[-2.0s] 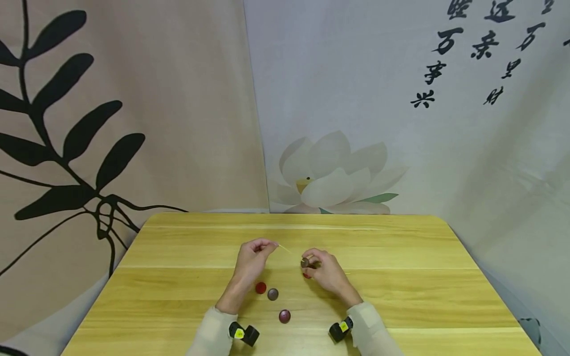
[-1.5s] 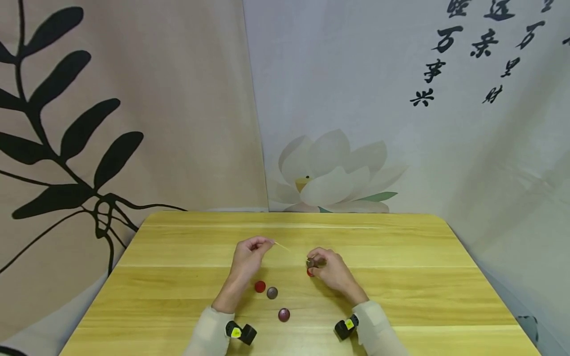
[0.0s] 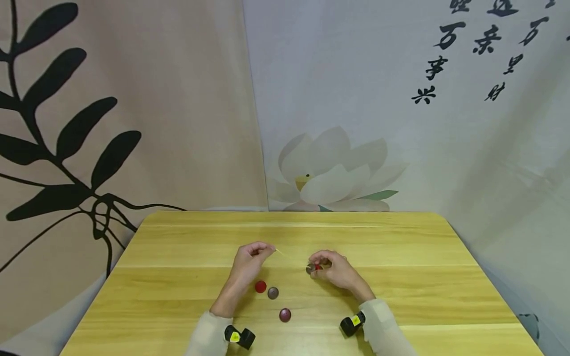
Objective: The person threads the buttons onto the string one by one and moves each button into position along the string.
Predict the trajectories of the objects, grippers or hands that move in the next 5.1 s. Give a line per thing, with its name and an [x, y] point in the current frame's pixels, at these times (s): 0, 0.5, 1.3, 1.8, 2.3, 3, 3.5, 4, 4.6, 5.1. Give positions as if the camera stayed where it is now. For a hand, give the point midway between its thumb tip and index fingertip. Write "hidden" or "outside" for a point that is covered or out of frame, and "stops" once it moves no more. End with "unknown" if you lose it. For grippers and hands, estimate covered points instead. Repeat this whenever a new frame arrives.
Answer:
yellow string: [289, 257] [293, 265] [294, 273] [299, 273] [300, 272] [305, 267] [307, 269] [309, 273] stops
left hand: [268, 249] [272, 252] [280, 257] [282, 258] [283, 255] [270, 261] [258, 268] [258, 271] [258, 275] [259, 278]
right hand: [304, 268] [305, 253] [283, 256] [285, 260] [287, 257] [293, 253] [299, 252] [300, 257] stops

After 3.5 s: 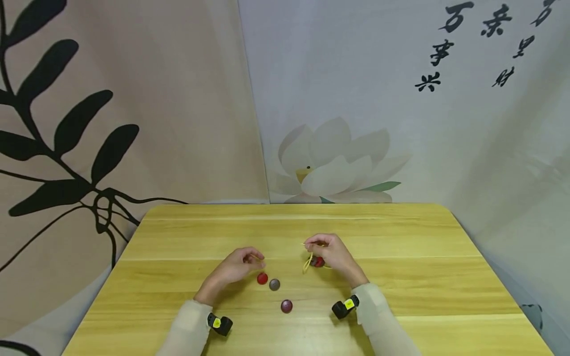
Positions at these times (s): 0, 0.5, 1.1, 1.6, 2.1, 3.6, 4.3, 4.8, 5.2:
red button: [262, 278] [262, 278] [262, 278] [263, 278] [263, 278] [264, 271] [264, 262] [267, 254] [269, 250]
left hand: [259, 261] [259, 264] [259, 268] [260, 271] [260, 276] [259, 268] [256, 260] [259, 253] [261, 248]

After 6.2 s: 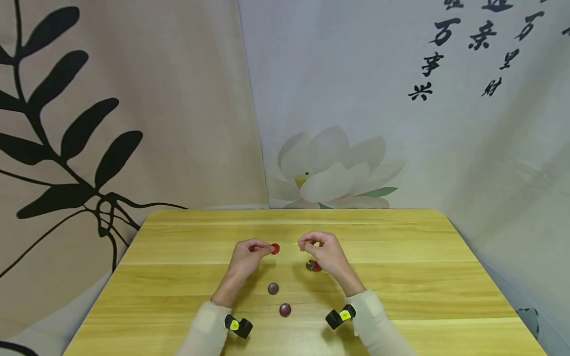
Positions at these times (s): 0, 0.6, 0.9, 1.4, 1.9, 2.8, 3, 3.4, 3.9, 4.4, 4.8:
yellow string: [309, 257] [294, 248] [293, 248] [305, 264] [303, 263] stops
red button: [274, 248] [279, 247] [283, 247] stops
left hand: [267, 248] [271, 246] [274, 246] stops
right hand: [296, 243] [291, 246] [290, 247] [288, 247] [287, 247] stops

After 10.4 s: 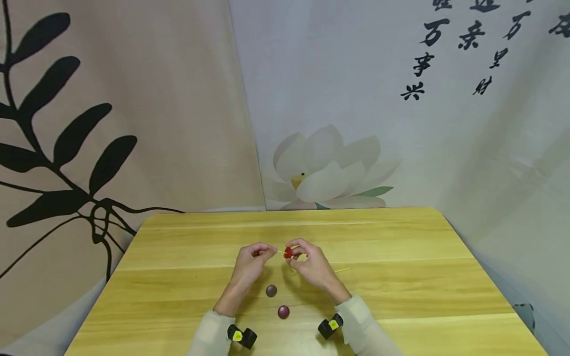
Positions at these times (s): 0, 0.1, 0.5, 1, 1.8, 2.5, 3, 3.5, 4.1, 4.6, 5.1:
yellow string: [293, 271] [293, 271] [284, 252] stops
red button: [289, 253] [289, 253] [289, 253] [292, 255] [296, 257] [297, 260] [299, 263] stops
right hand: [281, 254] [282, 254] [283, 254] [286, 256] [290, 258] [291, 260] [294, 263] stops

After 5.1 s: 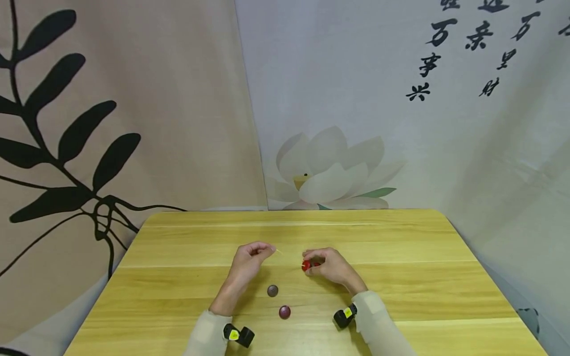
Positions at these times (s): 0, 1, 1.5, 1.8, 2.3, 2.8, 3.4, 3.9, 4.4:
right hand: [299, 267] [296, 261] [283, 256] [279, 255] [276, 257] [278, 256] [281, 253] stops

